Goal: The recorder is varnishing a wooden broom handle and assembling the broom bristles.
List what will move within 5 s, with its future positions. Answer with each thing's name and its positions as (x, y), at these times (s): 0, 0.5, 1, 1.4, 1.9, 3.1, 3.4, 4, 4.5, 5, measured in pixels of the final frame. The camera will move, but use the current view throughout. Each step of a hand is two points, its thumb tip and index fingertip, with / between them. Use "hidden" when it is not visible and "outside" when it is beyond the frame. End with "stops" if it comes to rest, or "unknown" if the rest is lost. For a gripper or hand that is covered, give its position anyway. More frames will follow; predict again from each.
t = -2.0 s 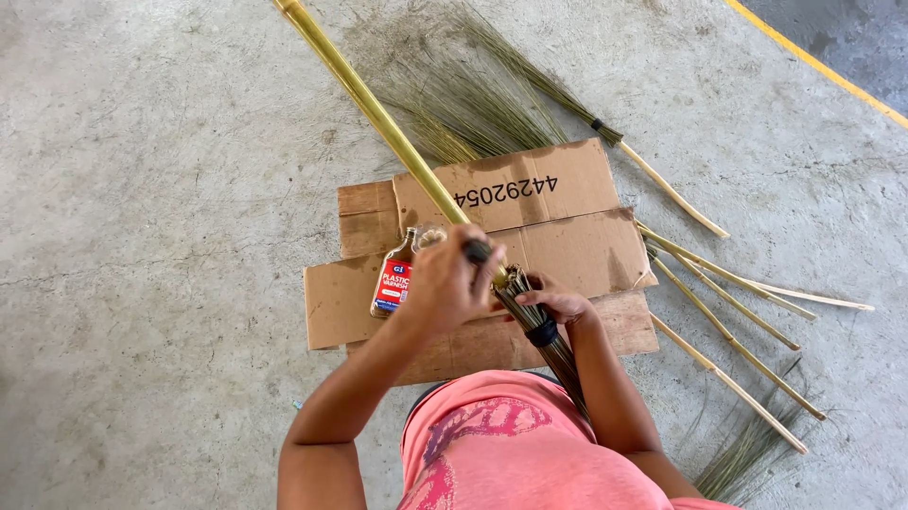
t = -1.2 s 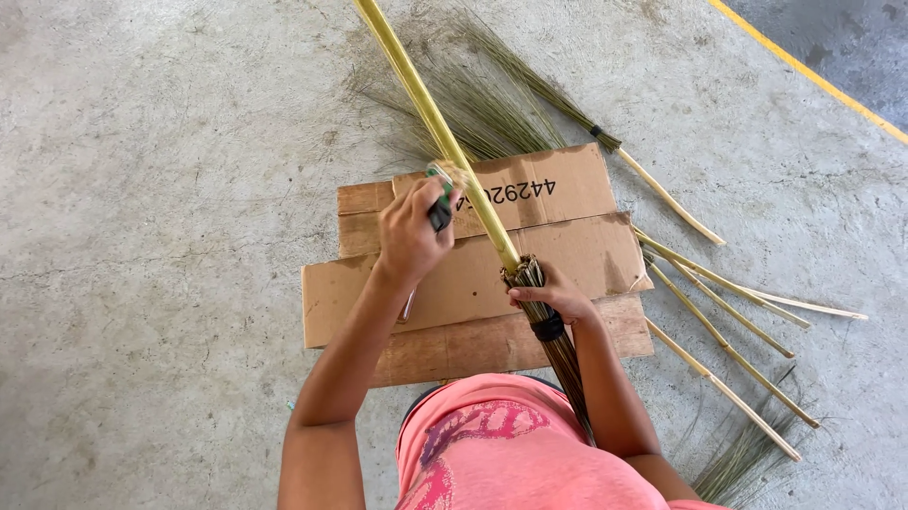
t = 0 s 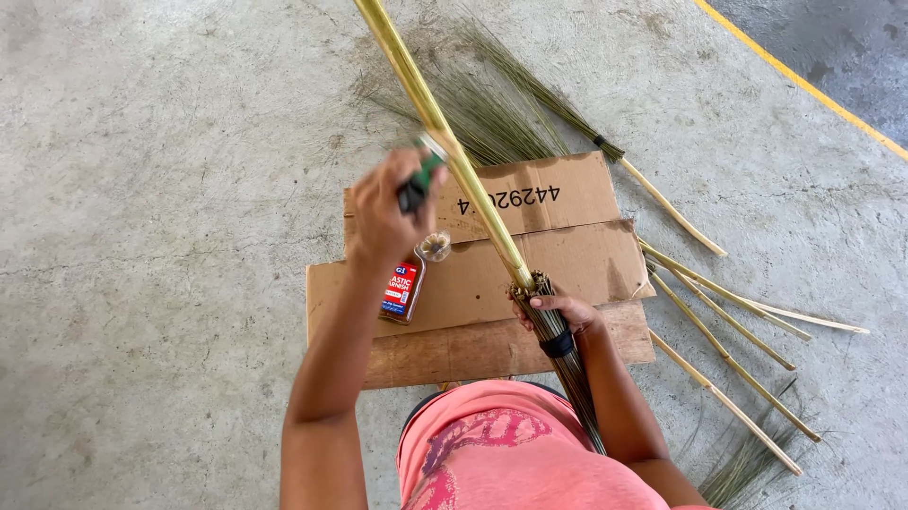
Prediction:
stick broom with long wooden handle: (516, 268) (515, 274) (516, 281) (515, 275) (514, 281) (510, 271) (503, 254) (500, 246) stops
green and black paintbrush: (423, 174) (374, 102) (340, 116) (408, 230) (418, 240) (418, 227) (468, 232) (498, 238) (524, 247) (517, 230)
left hand: (440, 170)/(422, 170) (385, 91)/(371, 92) (350, 108)/(330, 103) (416, 222)/(403, 224) (429, 239)/(413, 234) (412, 224)/(401, 213) (490, 235)/(471, 222) (516, 242)/(501, 230) (526, 249)/(516, 239) (521, 232)/(516, 220)
right hand: (535, 303)/(511, 294) (530, 313)/(512, 302) (540, 318)/(510, 315) (534, 308)/(512, 309) (526, 316)/(512, 311) (531, 319)/(505, 298) (508, 301)/(514, 280) (498, 296)/(517, 262) stops

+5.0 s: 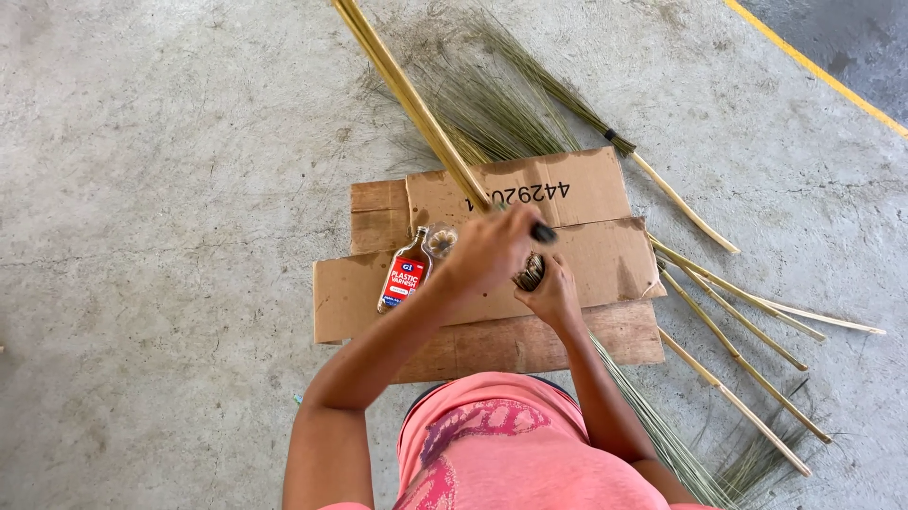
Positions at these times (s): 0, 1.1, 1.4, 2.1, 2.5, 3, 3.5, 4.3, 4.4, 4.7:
stick broom with long wooden handle: (511, 241) (509, 254) (515, 273) (507, 255) (508, 257) (505, 261) (498, 263) stops
green and black paintbrush: (533, 228) (445, 165) (427, 177) (505, 247) (495, 248) (493, 245) (469, 230) (432, 183) (411, 152) (377, 122)
left hand: (538, 230)/(533, 217) (463, 157)/(449, 158) (449, 173)/(432, 170) (519, 248)/(503, 242) (506, 242)/(500, 234) (503, 240)/(492, 231) (481, 218)/(479, 217) (445, 173)/(435, 177) (425, 139)/(415, 147) (389, 108)/(372, 114)
right hand: (517, 290)/(534, 260) (522, 312)/(523, 270) (527, 328)/(511, 294) (511, 305)/(516, 269) (509, 314)/(516, 291) (502, 313)/(515, 285) (500, 312)/(515, 283) (506, 315)/(523, 285) stops

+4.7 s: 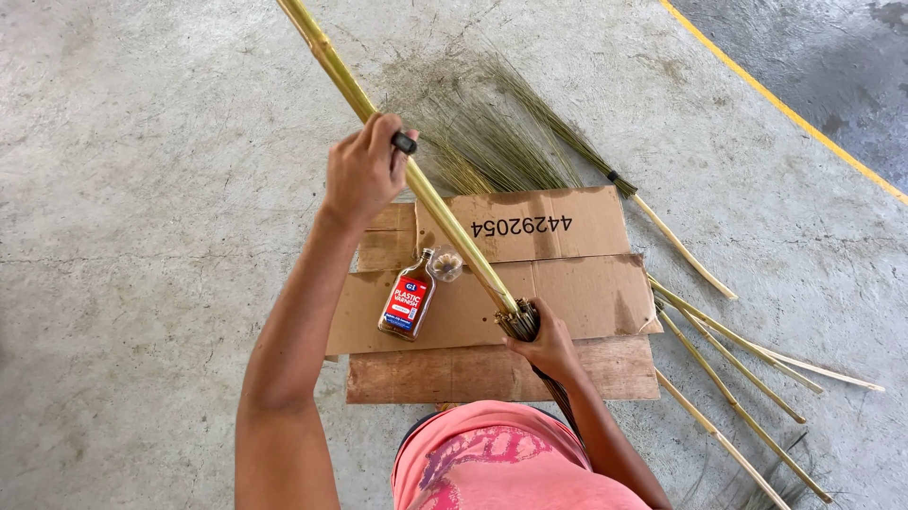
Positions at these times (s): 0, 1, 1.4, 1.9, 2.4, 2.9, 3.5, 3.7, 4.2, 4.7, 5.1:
stick broom with long wooden handle: (501, 293) (523, 325) (511, 321) (521, 297) (522, 300) (524, 297) (522, 274) (544, 272) (582, 286) (575, 281) (544, 280)
green and black paintbrush: (403, 143) (331, 121) (361, 140) (407, 250) (430, 254) (421, 257) (414, 239) (446, 244) (476, 251) (426, 260) (414, 263)
small clear plastic cup: (447, 265) (447, 265) (447, 265) (447, 265) (447, 265) (447, 265) (447, 265) (447, 265) (453, 274) (449, 272) (442, 292)
left hand: (415, 132)/(399, 135) (352, 113)/(339, 121) (372, 128)/(361, 130) (416, 238)/(401, 243) (438, 251)/(429, 249) (431, 249)/(421, 247) (427, 234)/(422, 231) (470, 275)/(470, 272) (479, 291)/(483, 284) (436, 300)/(456, 293) (426, 305)/(437, 296)
right hand: (504, 341)/(519, 309) (528, 364)/(541, 343) (516, 358)/(529, 339) (522, 342)/(528, 325) (524, 348)/(533, 335) (525, 342)/(534, 321) (526, 305)/(530, 293) (548, 304)/(551, 295) (583, 316)/(585, 312) (577, 308)/(578, 304) (549, 310)/(550, 305)

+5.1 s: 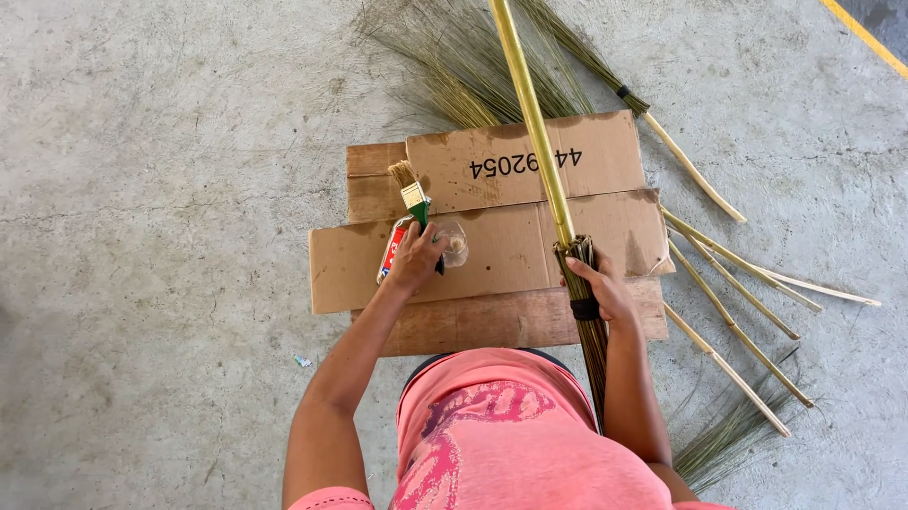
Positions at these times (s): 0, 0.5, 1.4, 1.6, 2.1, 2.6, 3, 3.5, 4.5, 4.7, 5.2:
stick broom with long wooden handle: (563, 225) (552, 225) (515, 223) (517, 223) (516, 226) (517, 223) (525, 236) (527, 237) (561, 247) stops
green and black paintbrush: (417, 208) (388, 174) (512, 205) (524, 221) (545, 229) (544, 207) (500, 224) (498, 219) (445, 239) (441, 240) (432, 233)
left hand: (433, 254)/(445, 244) (407, 185)/(409, 179) (520, 218)/(508, 203) (534, 224)/(519, 214) (545, 235)/(530, 223) (548, 213)/(536, 203) (518, 230)/(507, 215) (511, 222)/(502, 212) (457, 233)/(442, 235) (452, 235)/(437, 237) (443, 222)/(429, 225)
right hand: (568, 260)/(569, 252) (558, 266)/(557, 257) (515, 274)/(544, 232) (513, 269)/(537, 233) (514, 267)/(545, 233) (516, 265)/(545, 237) (519, 279)/(532, 262) (530, 276)/(544, 263) (551, 284)/(562, 272) stops

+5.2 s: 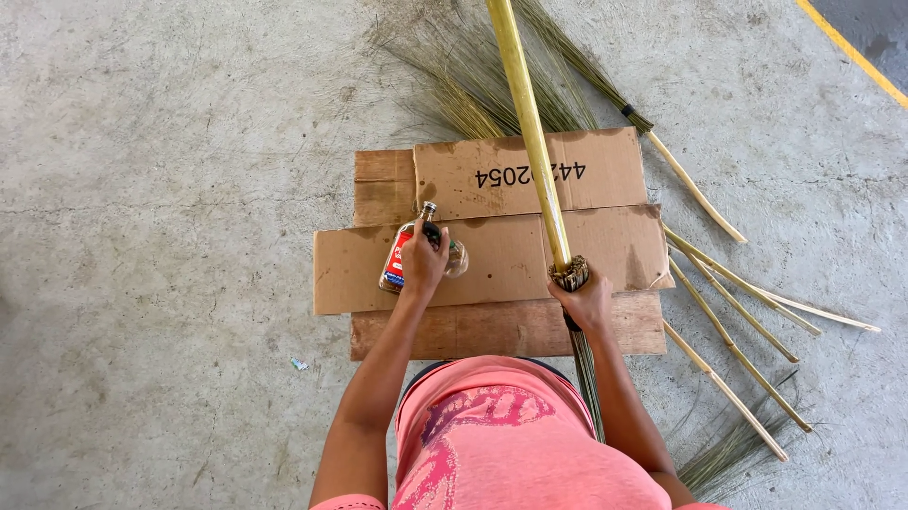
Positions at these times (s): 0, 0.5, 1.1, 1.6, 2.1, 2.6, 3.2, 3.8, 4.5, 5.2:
stick broom with long wooden handle: (559, 246) (554, 247) (551, 248) (547, 247) (539, 251) (550, 247) (552, 261) (554, 255) (545, 233) (544, 240)
green and black paintbrush: (434, 238) (436, 242) (474, 129) (470, 101) (446, 83) (430, 119) (441, 91) (500, 198) (505, 215) (480, 193)
left hand: (445, 228)/(431, 230) (440, 228)/(427, 235) (492, 134)/(474, 126) (490, 103)/(473, 104) (465, 87)/(450, 89) (436, 120)/(425, 124) (457, 95)/(445, 99) (521, 206)/(511, 200) (519, 218)/(503, 215) (495, 195)/(485, 195)
right hand: (549, 281)/(564, 273) (545, 282)/(559, 276) (543, 281)/(560, 276) (543, 281)/(561, 276) (535, 285)/(556, 265) (553, 281)/(562, 261) (548, 301)/(557, 273) (547, 292)/(553, 271) (539, 272)/(541, 253) (540, 281)/(541, 262)

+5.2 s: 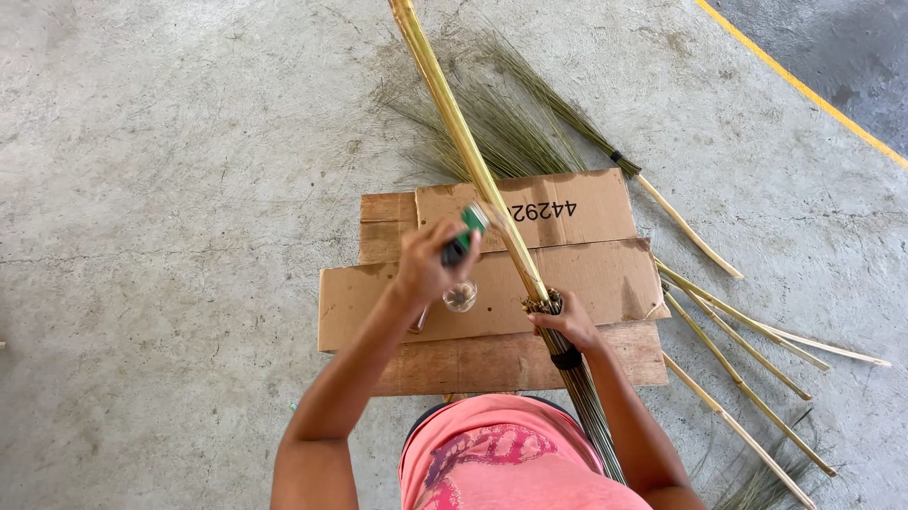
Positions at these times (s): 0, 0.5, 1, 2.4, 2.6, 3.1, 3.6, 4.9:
stick broom with long wooden handle: (532, 280) (536, 290) (542, 293) (549, 293) (549, 290) (554, 295) (554, 300) (556, 315)
green and black paintbrush: (465, 235) (438, 192) (387, 186) (489, 275) (474, 236) (463, 231) (463, 200) (416, 151)
left hand: (479, 237)/(470, 236) (452, 182)/(443, 184) (392, 193)/(389, 193) (496, 290)/(498, 286) (478, 252)/(481, 243) (474, 234)/(473, 235) (470, 210)/(469, 203) (419, 158)/(416, 158)
right hand: (530, 319)/(530, 301) (536, 331)/(535, 315) (547, 334)/(537, 313) (562, 333)/(533, 319) (563, 330)/(535, 317) (569, 335)/(538, 323) (569, 341)/(540, 331) (571, 357)/(543, 345)

